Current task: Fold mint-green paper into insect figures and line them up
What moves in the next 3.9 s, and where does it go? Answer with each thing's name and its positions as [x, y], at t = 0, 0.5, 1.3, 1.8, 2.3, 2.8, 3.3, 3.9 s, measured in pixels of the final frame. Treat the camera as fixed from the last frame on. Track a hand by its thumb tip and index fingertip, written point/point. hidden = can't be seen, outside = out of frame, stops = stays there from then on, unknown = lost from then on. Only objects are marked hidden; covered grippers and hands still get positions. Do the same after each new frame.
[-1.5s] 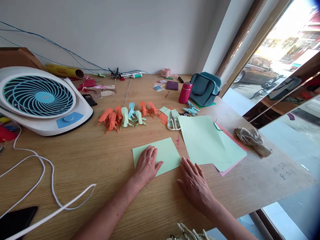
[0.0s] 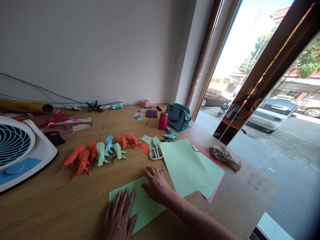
mint-green paper sheet: [139, 205] [140, 206] [132, 210] [132, 206] [127, 202] [139, 222] [130, 223] [161, 216]
left hand: [134, 212]/[134, 192] [129, 214]/[129, 194] [111, 205]/[93, 188] [109, 208]/[109, 204] [105, 208]/[105, 203] [108, 231]/[108, 234] [109, 216]/[109, 207] [135, 199]/[135, 188]
right hand: [142, 186]/[142, 173] [143, 185]/[147, 174] [144, 188]/[142, 184] [144, 182]/[140, 177] [152, 197]/[156, 198] [167, 209]/[163, 210] [161, 215]/[163, 216] [154, 180]/[167, 179]

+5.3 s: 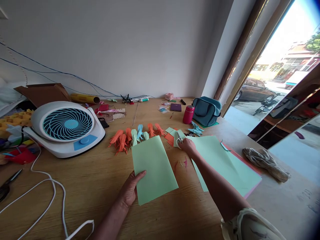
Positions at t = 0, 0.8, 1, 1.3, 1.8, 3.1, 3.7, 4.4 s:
mint-green paper sheet: [154, 169] [149, 148] [144, 149] [142, 148] [144, 149] [155, 158] [167, 207] [178, 212]
white-handled scissors: [179, 140] [193, 170] [187, 180] [183, 185] [183, 183] [196, 195] outside outside
left hand: [147, 171]/[148, 164] [140, 150]/[141, 146] [136, 150]/[137, 147] [135, 149]/[136, 147] [137, 150]/[138, 147] [148, 165]/[149, 156] [162, 212]/[155, 186] [203, 227]/[198, 203]
right hand: [178, 141]/[180, 140] [197, 168]/[182, 175] [193, 176]/[178, 188] [188, 181]/[174, 196] [188, 180]/[174, 194] [202, 192]/[183, 204] outside outside

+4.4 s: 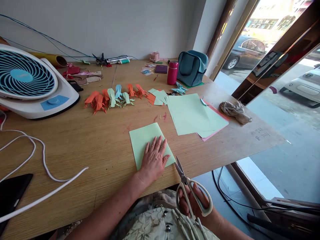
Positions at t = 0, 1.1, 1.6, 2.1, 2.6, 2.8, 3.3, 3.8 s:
mint-green paper sheet: [151, 148] [157, 155] [157, 155] [157, 155] [157, 155] [158, 155] hidden hidden
white-handled scissors: [189, 189] [196, 194] [197, 195] [197, 194] [196, 195] [195, 196] [195, 194] [197, 199]
right hand: [195, 181]/[180, 197] [203, 189]/[191, 206] [203, 189]/[192, 206] [201, 190]/[190, 207] [201, 192]/[190, 209] [201, 192]/[191, 209] [200, 191]/[189, 208] [202, 194]/[194, 212]

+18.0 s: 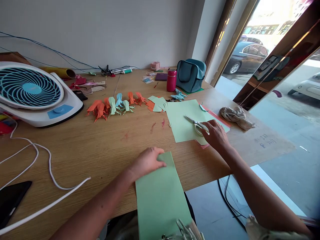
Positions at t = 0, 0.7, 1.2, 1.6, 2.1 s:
mint-green paper sheet: [161, 195] [146, 121] [167, 113] [170, 110] [142, 130]
white-handled scissors: [199, 126] [191, 120] stops
mint-green paper half sheet: hidden hidden hidden [162, 117] [162, 109]
left hand: [166, 165]/[165, 160] [128, 115]/[130, 117] [136, 125]/[136, 127] [135, 125]/[137, 128] [117, 114]/[128, 115]
right hand: [199, 128]/[200, 125] [162, 117]/[169, 123] [178, 112]/[184, 121] [185, 108]/[184, 104] [158, 122]/[153, 121]

